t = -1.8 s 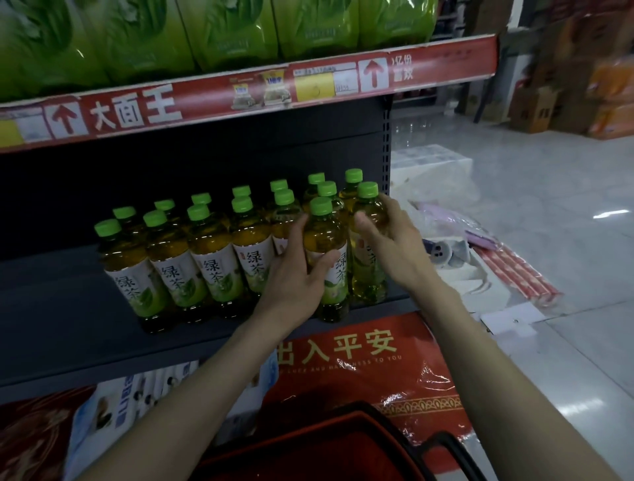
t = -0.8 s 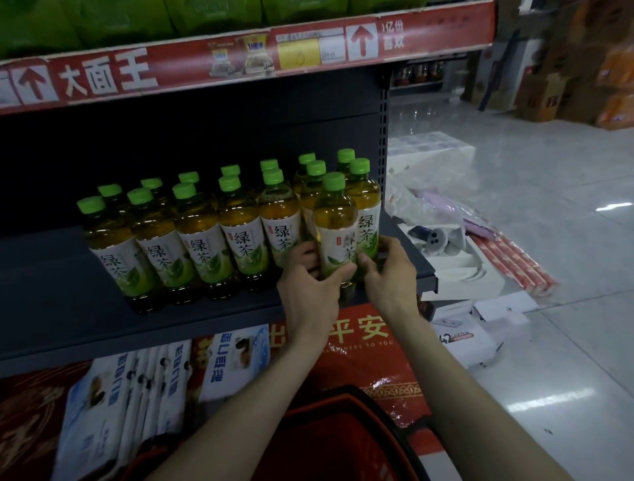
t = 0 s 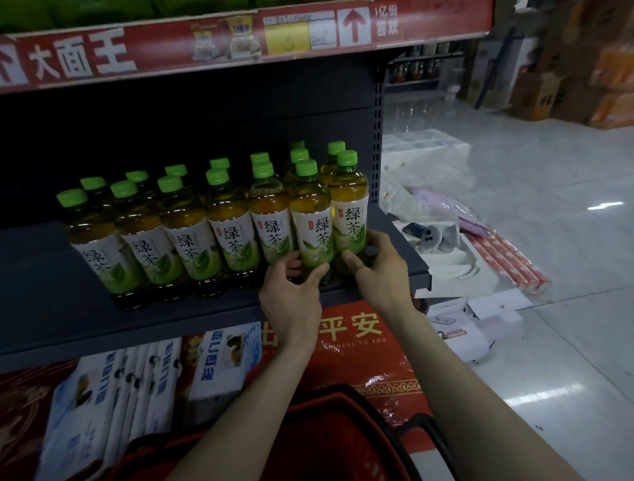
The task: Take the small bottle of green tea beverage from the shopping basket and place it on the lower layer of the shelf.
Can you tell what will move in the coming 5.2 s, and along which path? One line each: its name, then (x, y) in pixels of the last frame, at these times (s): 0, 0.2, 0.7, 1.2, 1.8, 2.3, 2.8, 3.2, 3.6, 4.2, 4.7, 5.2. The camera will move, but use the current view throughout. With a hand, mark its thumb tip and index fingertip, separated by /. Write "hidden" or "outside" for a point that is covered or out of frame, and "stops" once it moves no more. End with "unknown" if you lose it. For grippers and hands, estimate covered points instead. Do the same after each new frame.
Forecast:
left hand: (325, 261)/(300, 251) (323, 260)/(308, 258) (318, 247)/(307, 252) (325, 263)/(308, 240) (324, 270)/(314, 241) (352, 269)/(350, 235) (274, 200)/(271, 176) (308, 168)/(298, 170) (302, 160)/(295, 164) (199, 214)/(193, 197) (230, 275)/(190, 243) (233, 270)/(209, 252)
right hand: (348, 251)/(364, 231) (344, 249)/(363, 231) (352, 249)/(365, 231) (353, 249)/(363, 227) (351, 246)/(363, 225) (355, 245)/(362, 229) (333, 243)/(330, 245) (315, 264)/(326, 263) (314, 268)/(326, 257) (317, 245)/(370, 207) (339, 233)/(371, 217) (270, 273)/(288, 267)

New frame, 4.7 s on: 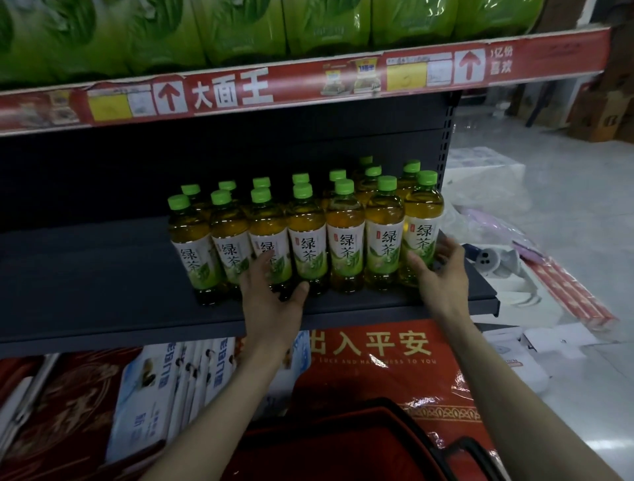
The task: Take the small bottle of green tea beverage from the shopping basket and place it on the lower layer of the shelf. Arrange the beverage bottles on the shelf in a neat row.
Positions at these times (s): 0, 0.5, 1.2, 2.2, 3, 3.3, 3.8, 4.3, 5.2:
left hand: (306, 283)/(273, 250) (310, 279)/(287, 259) (308, 282)/(296, 269) (245, 305)/(240, 278) (204, 288)/(195, 267) (205, 289)/(195, 267) (174, 281)/(168, 268) outside outside
right hand: (409, 252)/(440, 237) (342, 285)/(357, 280) (345, 280)/(357, 281) (272, 288)/(286, 293) (211, 304)/(216, 305) (215, 304)/(216, 306) (190, 283)/(180, 280) outside outside

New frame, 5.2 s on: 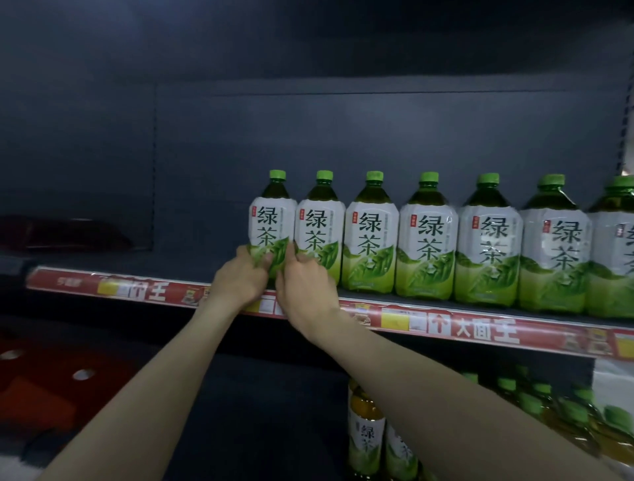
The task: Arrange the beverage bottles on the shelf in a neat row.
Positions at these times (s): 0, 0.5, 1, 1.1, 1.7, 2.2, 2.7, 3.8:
left hand: (267, 251)/(249, 252) (299, 268)/(269, 246) (293, 265)/(262, 243) (291, 265)/(260, 239) (352, 230)/(340, 185) (353, 232)/(343, 197) (433, 254)/(411, 197) (505, 289)/(500, 217)
right hand: (284, 269)/(294, 233) (311, 235)/(323, 209) (326, 224)/(346, 204) (333, 223)/(345, 202) (374, 246)/(395, 190) (369, 249)/(391, 196) (442, 259)/(468, 200) (507, 277)/(534, 211)

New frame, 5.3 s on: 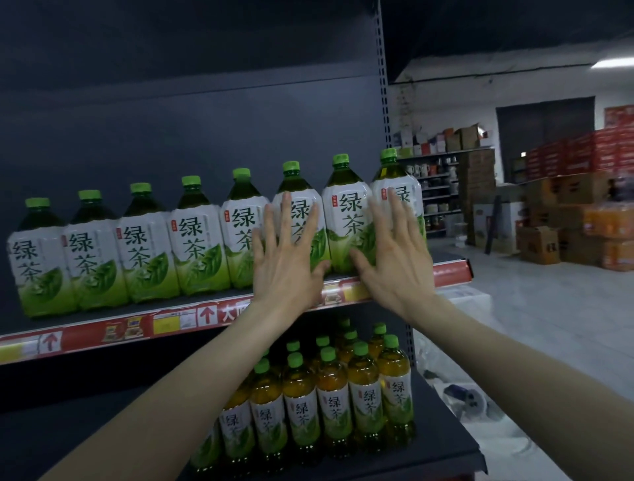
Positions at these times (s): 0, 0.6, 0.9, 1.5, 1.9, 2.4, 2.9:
left hand: (331, 257)/(311, 200) (351, 253)/(344, 204) (351, 254)/(343, 204) (315, 256)/(304, 227) (261, 307)/(274, 299) (151, 372)/(170, 364) (215, 443)/(227, 435)
right hand: (350, 247)/(375, 195) (380, 234)/(415, 210) (376, 237)/(417, 211) (391, 239)/(415, 225) (335, 296)/(340, 293) (274, 347)/(275, 347) (296, 428)/(293, 428)

